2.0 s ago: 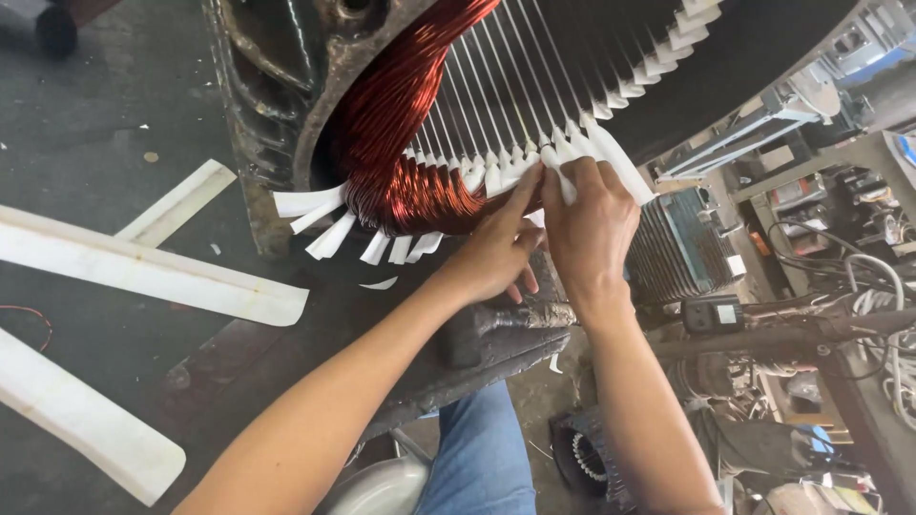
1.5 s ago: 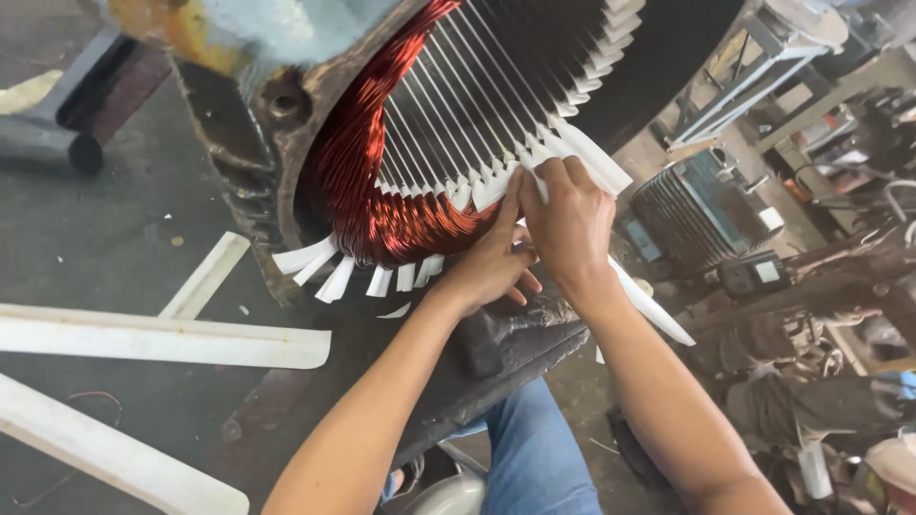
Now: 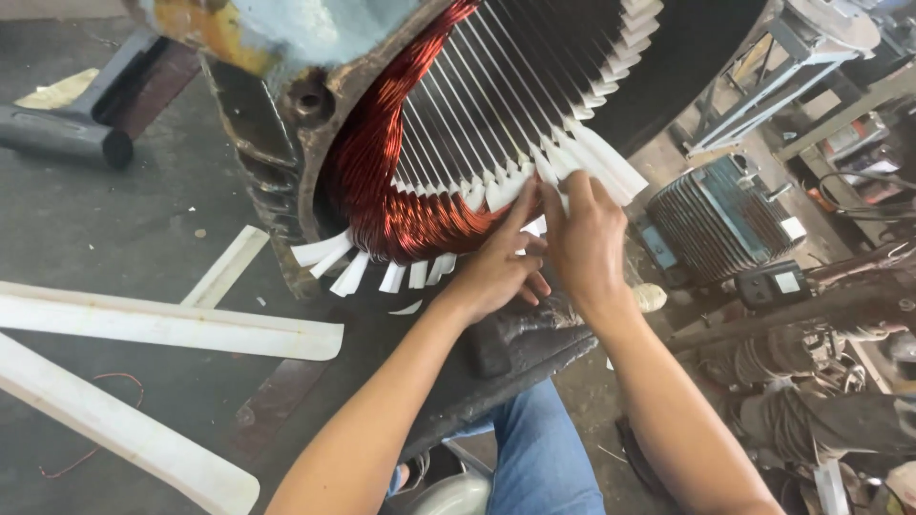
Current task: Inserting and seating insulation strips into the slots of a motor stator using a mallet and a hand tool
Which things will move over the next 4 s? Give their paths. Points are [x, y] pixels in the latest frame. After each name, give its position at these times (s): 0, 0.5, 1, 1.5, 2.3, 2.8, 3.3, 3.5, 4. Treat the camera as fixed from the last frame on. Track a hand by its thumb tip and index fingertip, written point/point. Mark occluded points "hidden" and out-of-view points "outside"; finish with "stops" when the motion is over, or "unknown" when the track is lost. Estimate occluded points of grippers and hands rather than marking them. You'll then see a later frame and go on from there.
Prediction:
white folded insulation strip: [550, 175] [542, 167] [544, 168] [549, 177] [545, 172] [542, 168] [539, 162] [557, 191] [557, 191]
left hand: [538, 261]/[527, 179] [534, 262]/[523, 182] [536, 265]/[527, 184] [533, 264]/[524, 183] [529, 266]/[526, 184] [528, 265]/[525, 183] [527, 264]/[525, 185] [526, 268]/[523, 185] [553, 198]/[565, 219]
right hand: [539, 192]/[557, 195] [528, 168]/[548, 171] [539, 179]/[554, 185] [540, 189]/[560, 188] [535, 166]/[544, 167] [543, 183]/[554, 187] [538, 171]/[548, 173] [560, 240]/[589, 204] [564, 268]/[568, 277]

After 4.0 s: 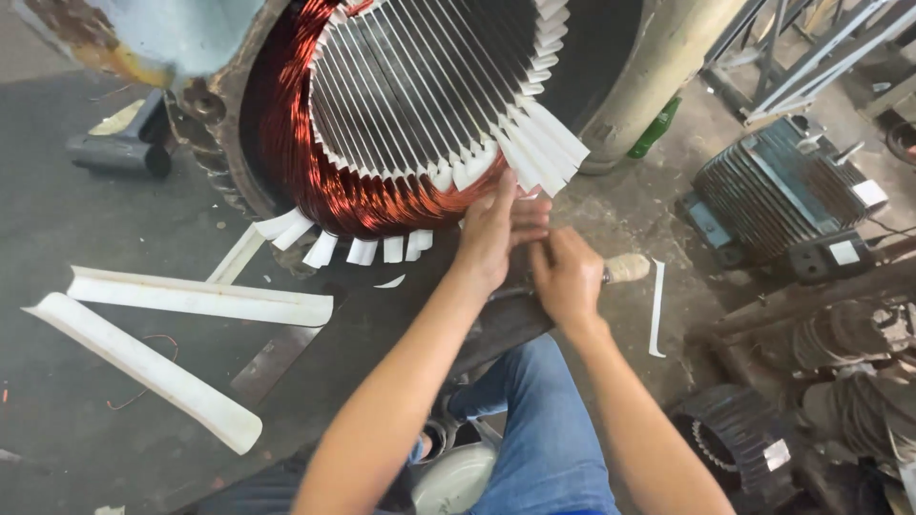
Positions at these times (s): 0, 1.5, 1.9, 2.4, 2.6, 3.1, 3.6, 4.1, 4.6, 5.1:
black mallet with taped handle: [527, 288] [527, 288] [529, 322] [546, 386] [545, 367] [510, 246] [476, 151] [416, 179] [440, 168] [535, 285]
flat dark brown seating tool: [275, 360] [275, 360] [256, 367] [360, 362] [356, 387] [365, 168] [350, 165] [354, 162] [348, 164] [440, 344]
left hand: [510, 170]/[533, 192] [220, 479]/[228, 465] [290, 404]/[235, 385] [356, 427]/[364, 395] [365, 423]/[359, 428] [367, 203]/[386, 219] [352, 193]/[373, 227] [355, 182]/[382, 214] [354, 186]/[368, 201] [425, 386]/[422, 425]
right hand: [537, 239]/[541, 248] [522, 298]/[519, 270] [556, 355]/[556, 314] [553, 433]/[545, 369] [549, 409]/[531, 346] [519, 261]/[499, 207] [479, 162]/[485, 110] [420, 191]/[416, 146] [450, 178]/[449, 128] [552, 327]/[530, 261]

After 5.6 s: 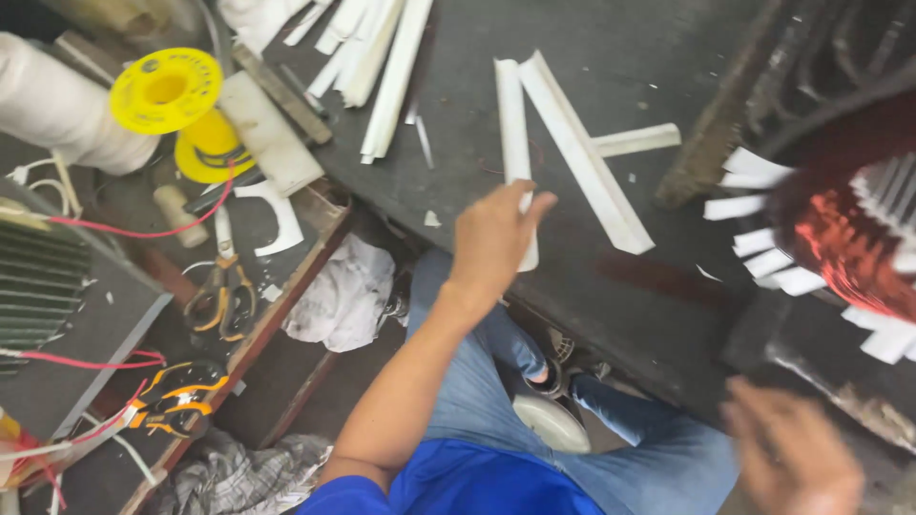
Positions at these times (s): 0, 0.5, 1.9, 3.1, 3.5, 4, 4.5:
thin dark slot wedge: [446, 143] [429, 137] outside outside outside outside hidden
left hand: [551, 202]/[534, 192] [416, 157]/[414, 167] [681, 214]/[668, 173] [688, 215]/[675, 180] [681, 214]/[663, 184] [690, 217]/[679, 183] [613, 233]/[616, 227]
right hand: [733, 400]/[735, 382] [528, 401]/[514, 379] [846, 216]/[864, 189] [829, 217]/[849, 203] [839, 191]/[866, 172] [842, 193]/[865, 174] [823, 331]/[832, 321]

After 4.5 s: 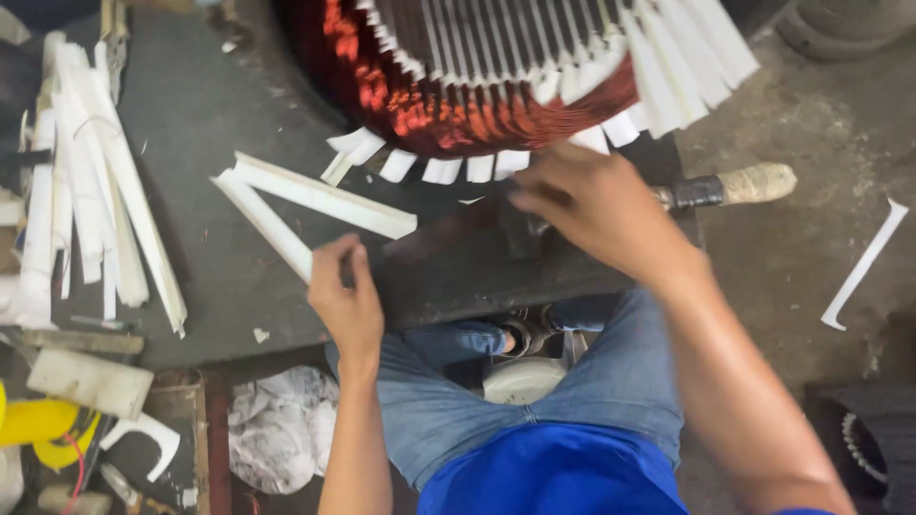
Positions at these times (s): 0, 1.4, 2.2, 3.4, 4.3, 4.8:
black mallet with taped handle: [655, 199] [635, 323] [616, 284] [636, 311] [625, 327] [617, 291]
flat dark brown seating tool: [437, 235] [461, 173] [462, 171] [466, 168] [459, 169] [457, 164]
left hand: [354, 248]/[356, 241] [458, 157]/[468, 118] [460, 154]/[471, 122] [466, 157]/[485, 138] [461, 155]/[474, 151] [451, 145]/[473, 136]
right hand: [516, 203]/[518, 189] [581, 376]/[537, 342] [542, 330]/[513, 281] [543, 364]/[511, 306] [549, 387]/[514, 347] [543, 324]/[516, 272]

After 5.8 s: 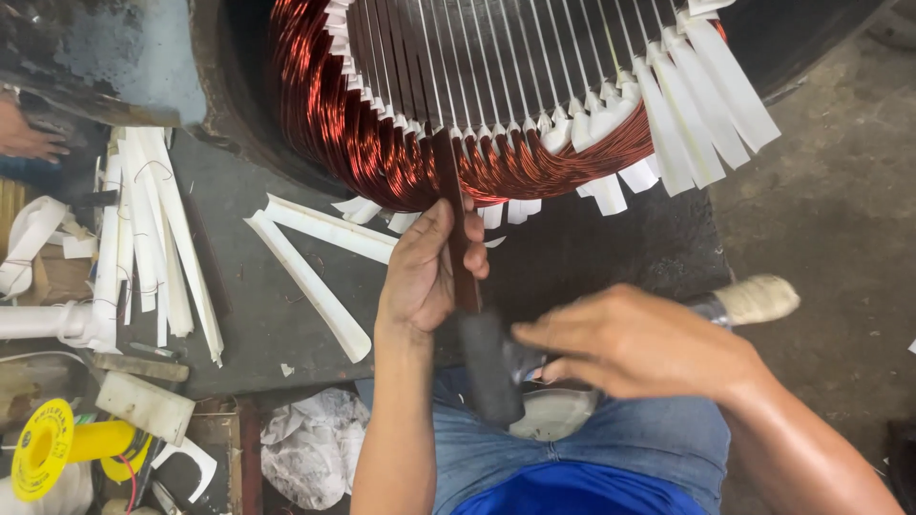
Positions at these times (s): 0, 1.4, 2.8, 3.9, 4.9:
black mallet with taped handle: [630, 336] [624, 360] [623, 322] [516, 58] [656, 250]
flat dark brown seating tool: [457, 222] [455, 211] [565, 349] [423, 133] [420, 304]
left hand: [444, 206]/[472, 206] [439, 194]/[471, 195] [539, 421]/[542, 393] [431, 199]/[438, 207] [365, 332]/[353, 375]
right hand: [539, 384]/[510, 331] [539, 395]/[515, 334] [562, 283]/[584, 303] [453, 52]/[467, 45] [564, 304]/[550, 277]

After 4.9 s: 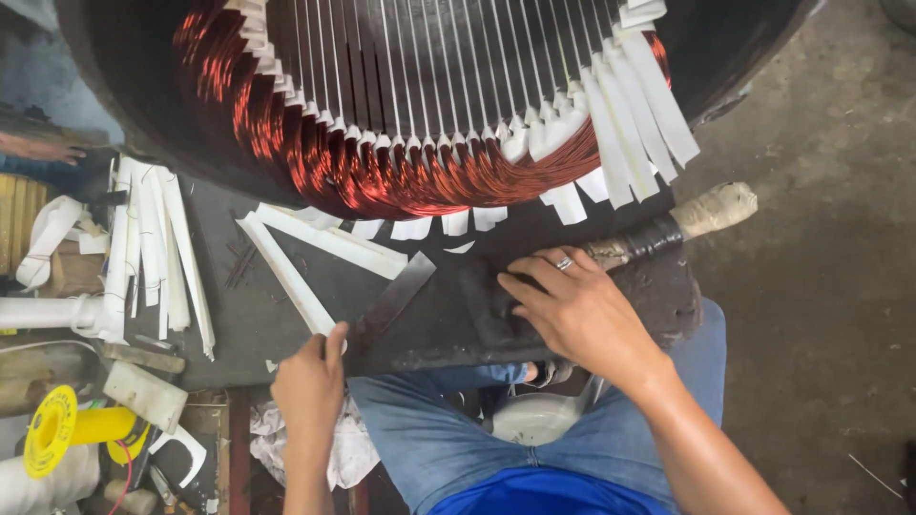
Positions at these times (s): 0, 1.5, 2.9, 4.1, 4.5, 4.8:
black mallet with taped handle: [608, 253] [570, 278] [499, 179] [512, 229] [517, 235] [569, 301]
flat dark brown seating tool: [394, 298] [394, 298] [415, 139] [440, 239] [422, 184] [446, 260]
left hand: [340, 327]/[330, 368] [334, 329]/[305, 318] [397, 190]/[418, 216] [430, 295]/[430, 297] [396, 252]/[413, 270] [420, 330]/[417, 360]
right hand: [519, 305]/[504, 278] [529, 304]/[524, 257] [459, 164]/[470, 80] [492, 218]/[493, 156] [490, 217]/[504, 141] [546, 311]/[563, 244]

